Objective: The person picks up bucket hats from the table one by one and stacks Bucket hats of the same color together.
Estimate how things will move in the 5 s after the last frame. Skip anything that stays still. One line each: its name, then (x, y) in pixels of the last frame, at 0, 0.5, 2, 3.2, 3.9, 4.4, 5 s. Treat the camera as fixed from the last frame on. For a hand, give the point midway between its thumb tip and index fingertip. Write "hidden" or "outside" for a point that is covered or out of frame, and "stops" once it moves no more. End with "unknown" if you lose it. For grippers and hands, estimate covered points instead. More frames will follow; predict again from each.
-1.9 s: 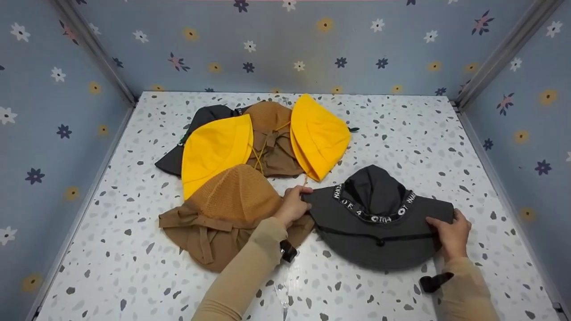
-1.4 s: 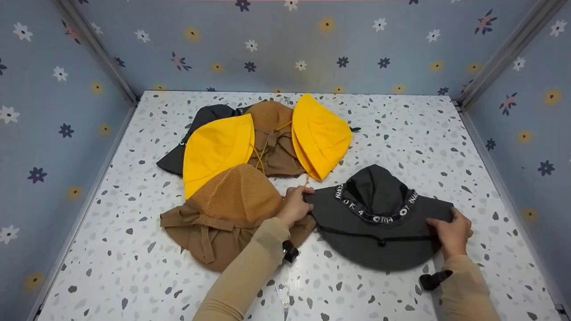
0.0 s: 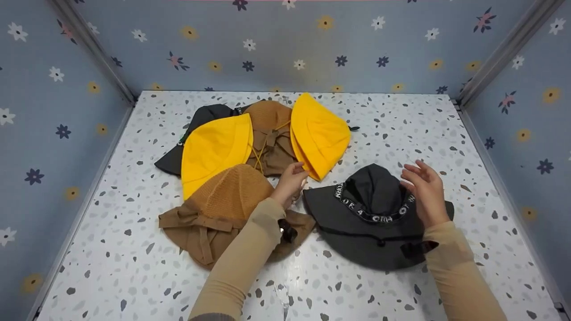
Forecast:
yellow bucket hat: (319, 135) (319, 135) (328, 138) (342, 147) (338, 144) (332, 136) (327, 128)
left hand: (301, 163) (306, 157) (315, 157) (309, 142) (292, 130) (290, 132) (287, 133)
right hand: (404, 160) (368, 154) (332, 157) (356, 163) (366, 164) (374, 150) (376, 142)

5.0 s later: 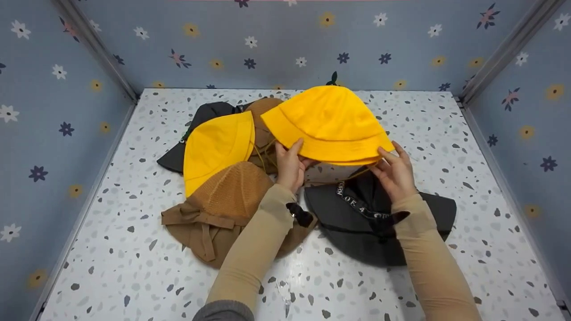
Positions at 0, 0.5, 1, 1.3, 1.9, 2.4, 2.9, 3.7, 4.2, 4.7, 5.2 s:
yellow bucket hat: (329, 125) (329, 118) (340, 123) (341, 132) (338, 143) (333, 140) stops
left hand: (289, 130) (290, 129) (293, 130) (296, 138) (291, 147) (285, 149) (275, 144) (204, 136) (182, 165) (185, 170) (190, 161)
right hand: (378, 139) (378, 132) (390, 129) (389, 134) (378, 140) (373, 141) (370, 146) (366, 145) (350, 149) (346, 152) (344, 154)

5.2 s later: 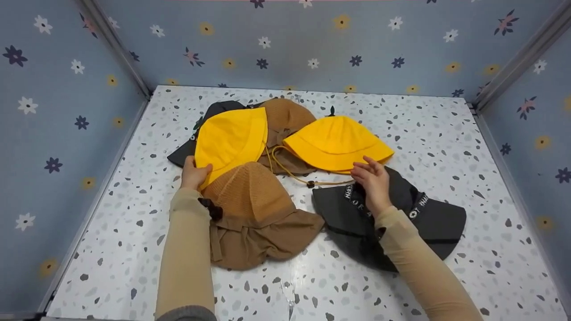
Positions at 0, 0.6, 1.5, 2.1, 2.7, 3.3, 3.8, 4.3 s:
yellow bucket hat: (230, 141) (233, 132) (263, 114) (308, 135) (321, 141) (329, 137) (332, 139) (332, 141)
left hand: (200, 158) (204, 146) (232, 133) (269, 146) (279, 151) (279, 143) (285, 148) (280, 151)
right hand: (353, 157) (351, 158) (332, 155) (327, 150) (330, 154) (334, 152) (336, 156) (333, 159)

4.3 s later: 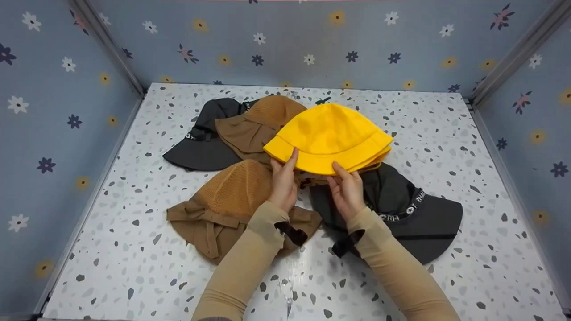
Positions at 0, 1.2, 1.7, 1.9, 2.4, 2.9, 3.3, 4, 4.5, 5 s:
yellow bucket hat: (328, 138) (324, 142) (321, 147) (321, 148) (323, 148) (332, 142) (338, 131) (341, 136) (342, 138) (337, 138)
left hand: (276, 148) (280, 150) (278, 150) (277, 150) (279, 149) (281, 136) (282, 126) (285, 130) (289, 135) (288, 138)
right hand: (330, 156) (324, 159) (337, 158) (345, 156) (354, 155) (362, 147) (371, 137) (375, 140) (377, 141) (372, 143)

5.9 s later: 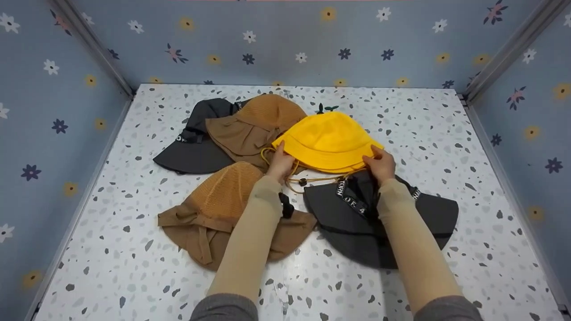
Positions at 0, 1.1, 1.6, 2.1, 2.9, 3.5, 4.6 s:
brown bucket hat with bow: (256, 128) (256, 128) (256, 128) (256, 130) (259, 126) (257, 121) (221, 110)
left hand: (281, 145) (279, 140) (230, 126) (215, 138) (234, 122) (231, 113) (196, 104)

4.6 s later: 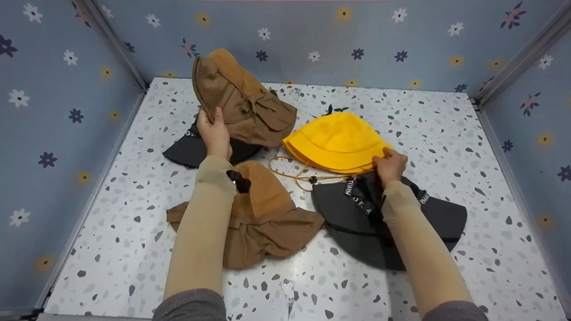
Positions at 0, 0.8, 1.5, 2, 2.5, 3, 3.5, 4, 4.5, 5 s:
yellow bucket hat: (339, 141) (355, 141) stops
brown bucket hat with bow: (241, 103) (252, 104) (268, 120) (280, 121) (290, 123) (302, 127) (312, 138) (315, 146) (309, 150) (306, 159)
left hand: (210, 99) (217, 104) (227, 117) (237, 115) (239, 116) (249, 119) (251, 119) (245, 119) (241, 123) (236, 122)
right hand: (373, 148) (332, 129) (318, 121) (324, 123) (332, 118) (342, 123) (348, 137) (350, 148) (359, 145) (368, 136)

